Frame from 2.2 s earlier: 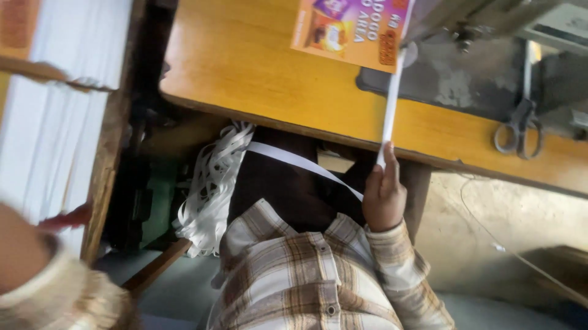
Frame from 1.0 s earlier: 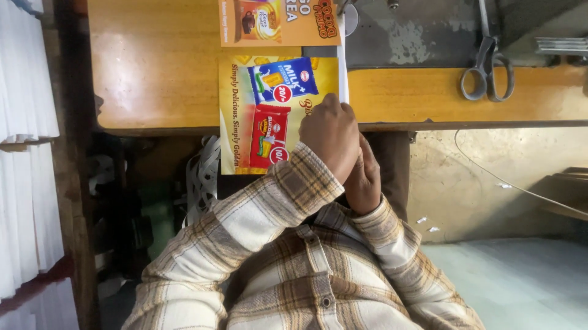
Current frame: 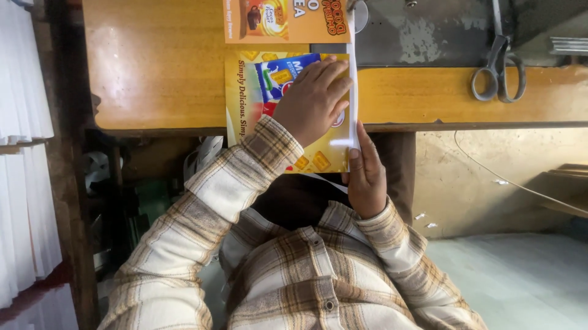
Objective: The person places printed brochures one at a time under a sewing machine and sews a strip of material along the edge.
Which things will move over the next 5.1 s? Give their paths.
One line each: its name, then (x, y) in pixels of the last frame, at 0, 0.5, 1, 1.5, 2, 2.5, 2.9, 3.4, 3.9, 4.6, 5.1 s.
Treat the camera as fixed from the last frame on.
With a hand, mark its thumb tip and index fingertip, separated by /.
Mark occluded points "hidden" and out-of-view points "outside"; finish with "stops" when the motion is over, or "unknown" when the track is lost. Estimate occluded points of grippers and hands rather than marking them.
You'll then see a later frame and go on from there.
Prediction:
yellow biscuit brochure: (288, 113) (288, 110) (287, 106) (288, 93) (287, 86) (287, 83) (287, 82) (285, 72) (289, 67) (285, 51) (286, 24)
long white fabric strip: (354, 115) (352, 113) (353, 94) (354, 81) (353, 101) (353, 109) (353, 96) (353, 88) (354, 102) (352, 97) (352, 78)
left hand: (349, 101)/(352, 80) (354, 99)/(355, 74) (362, 112)/(352, 79) (361, 98)/(352, 65) (358, 88)/(355, 51) (358, 94)/(352, 68) (357, 106)/(355, 71) (358, 99)/(353, 65) (358, 112)/(356, 87) (354, 106)/(353, 89) (349, 98)/(352, 85)
right hand: (354, 151)/(359, 125) (352, 153)/(355, 130) (351, 146)/(350, 119) (352, 133)/(352, 106) (357, 132)/(357, 106) (354, 156)/(356, 128) (357, 152)/(357, 125) (353, 149)/(357, 121) (356, 155)/(354, 126) (357, 143)/(352, 114) (355, 121)/(350, 93)

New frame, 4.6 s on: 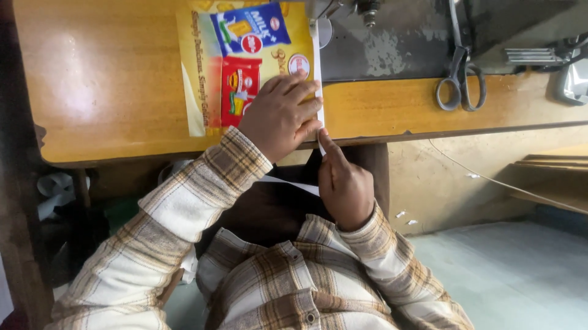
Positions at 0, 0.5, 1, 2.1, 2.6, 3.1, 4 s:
yellow biscuit brochure: (249, 68) (247, 39) (251, 34) (242, 57) (242, 57) (242, 57) (275, 38)
red soy sauce brochure: hidden hidden hidden outside outside outside (178, 86)
long white fabric strip: (321, 112) (320, 92) (324, 103) (335, 139) (319, 133) (323, 111) (329, 120)
left hand: (324, 121)/(322, 103) (319, 112)/(321, 99) (320, 107)/(322, 91) (11, 296)/outside outside outside (302, 92)/(337, 68)
right hand: (329, 159)/(322, 130) (326, 136)/(319, 108) (330, 147)/(326, 120) (336, 169)/(339, 146) (323, 174)/(325, 149) (329, 172)/(325, 155) (338, 171)/(334, 143)

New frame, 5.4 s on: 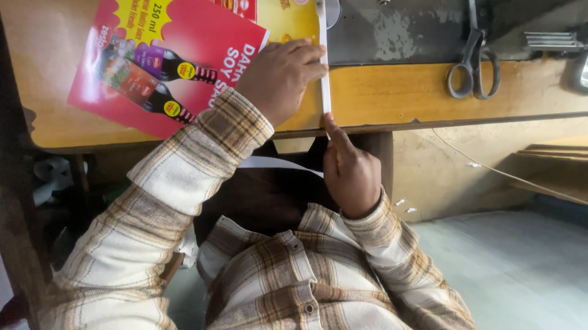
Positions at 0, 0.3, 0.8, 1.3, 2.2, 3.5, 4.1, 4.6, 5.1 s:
yellow biscuit brochure: (280, 13) (278, 4) (274, 9) (268, 37) (268, 37) (268, 37) (268, 37) hidden hidden
red soy sauce brochure: (170, 66) (170, 66) (170, 66) (170, 66) (170, 66) (252, 116) (259, 116) (258, 93) (257, 88)
long white fabric strip: (326, 96) (325, 88) (326, 96) (327, 108) (326, 104) (329, 108) stops
left hand: (307, 76)/(324, 70) (303, 67)/(322, 62) (331, 81)/(320, 58) (336, 123)/(329, 88) (329, 118)/(324, 83) (320, 165)/(309, 144) (319, 170)/(315, 152) (323, 151)/(312, 123) (316, 97)/(318, 70)
right hand: (335, 145)/(329, 115) (334, 133)/(326, 105) (331, 140)/(329, 111) (333, 163)/(332, 137) (335, 157)/(331, 131) (347, 155)/(335, 124) (346, 155)/(335, 124) (341, 154)/(336, 124) (335, 158)/(334, 130)

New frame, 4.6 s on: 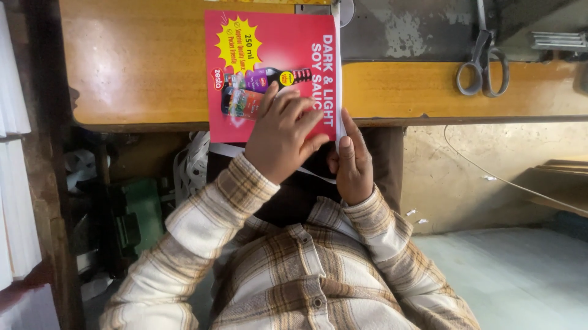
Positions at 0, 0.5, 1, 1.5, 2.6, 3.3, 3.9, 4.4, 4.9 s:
red soy sauce brochure: (272, 78) (272, 76) (271, 75) (270, 65) (270, 16) outside outside outside outside
long white fabric strip: (339, 96) (339, 99) (337, 91) (338, 83) (337, 71) (336, 37) (337, 43) (337, 91) (335, 90)
left hand: (331, 137)/(322, 110) (326, 87)/(329, 61) (344, 104)/(334, 67) (343, 94)/(333, 58) (332, 90)/(335, 80) (329, 46)/(328, 38) (337, 55)/(337, 46) (343, 45)/(333, 53) (345, 64)/(333, 46)
right hand: (348, 140)/(345, 112) (343, 144)/(342, 117) (344, 148)/(341, 120) (342, 142)/(341, 114) (342, 115)/(338, 84) (341, 75)/(335, 50) (346, 71)/(336, 55) (340, 135)/(344, 106) (337, 147)/(340, 118)

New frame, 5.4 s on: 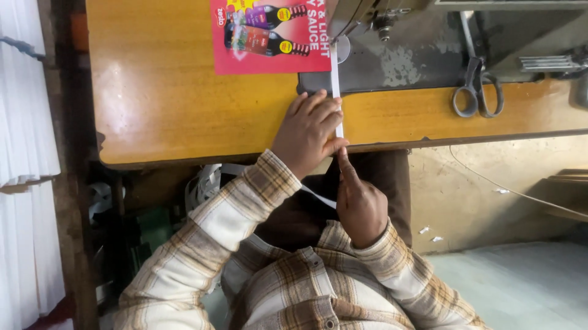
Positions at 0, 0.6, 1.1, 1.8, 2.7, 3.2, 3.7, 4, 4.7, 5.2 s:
long white fabric strip: (339, 124) (340, 120) (341, 112) (334, 91) (336, 117) (340, 121) (340, 120) (338, 127) (338, 119) (339, 120)
left hand: (352, 141)/(340, 115) (352, 143)/(341, 114) (352, 134)/(342, 105) (344, 136)/(341, 122) (320, 199)/(326, 179) (263, 228)/(257, 220) (217, 269)/(210, 259) (259, 202)/(258, 189) (350, 130)/(340, 99) (349, 148)/(341, 123)

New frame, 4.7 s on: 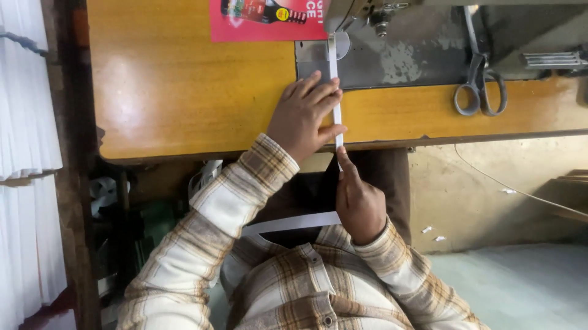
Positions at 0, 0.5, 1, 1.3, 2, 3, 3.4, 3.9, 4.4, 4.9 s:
long white fabric strip: (337, 117) (339, 120) (335, 107) (335, 104) (336, 90) (341, 119) (342, 122) (339, 106) (338, 112) (334, 110)
left hand: (349, 129)/(340, 97) (348, 147)/(340, 122) (346, 133)/(339, 114) (342, 127)/(339, 113) (342, 100)/(339, 85) (344, 97)/(337, 88) (354, 135)/(340, 112) (351, 108)/(335, 92) (347, 100)/(335, 81) outside
right hand: (342, 177)/(337, 147) (344, 182)/(339, 156) (346, 173)/(340, 144) (348, 161)/(342, 134) (342, 135)/(339, 110) (348, 170)/(344, 140) (348, 179)/(342, 150) (345, 161)/(340, 130) (342, 157)/(339, 125) (478, 106)/(487, 82)

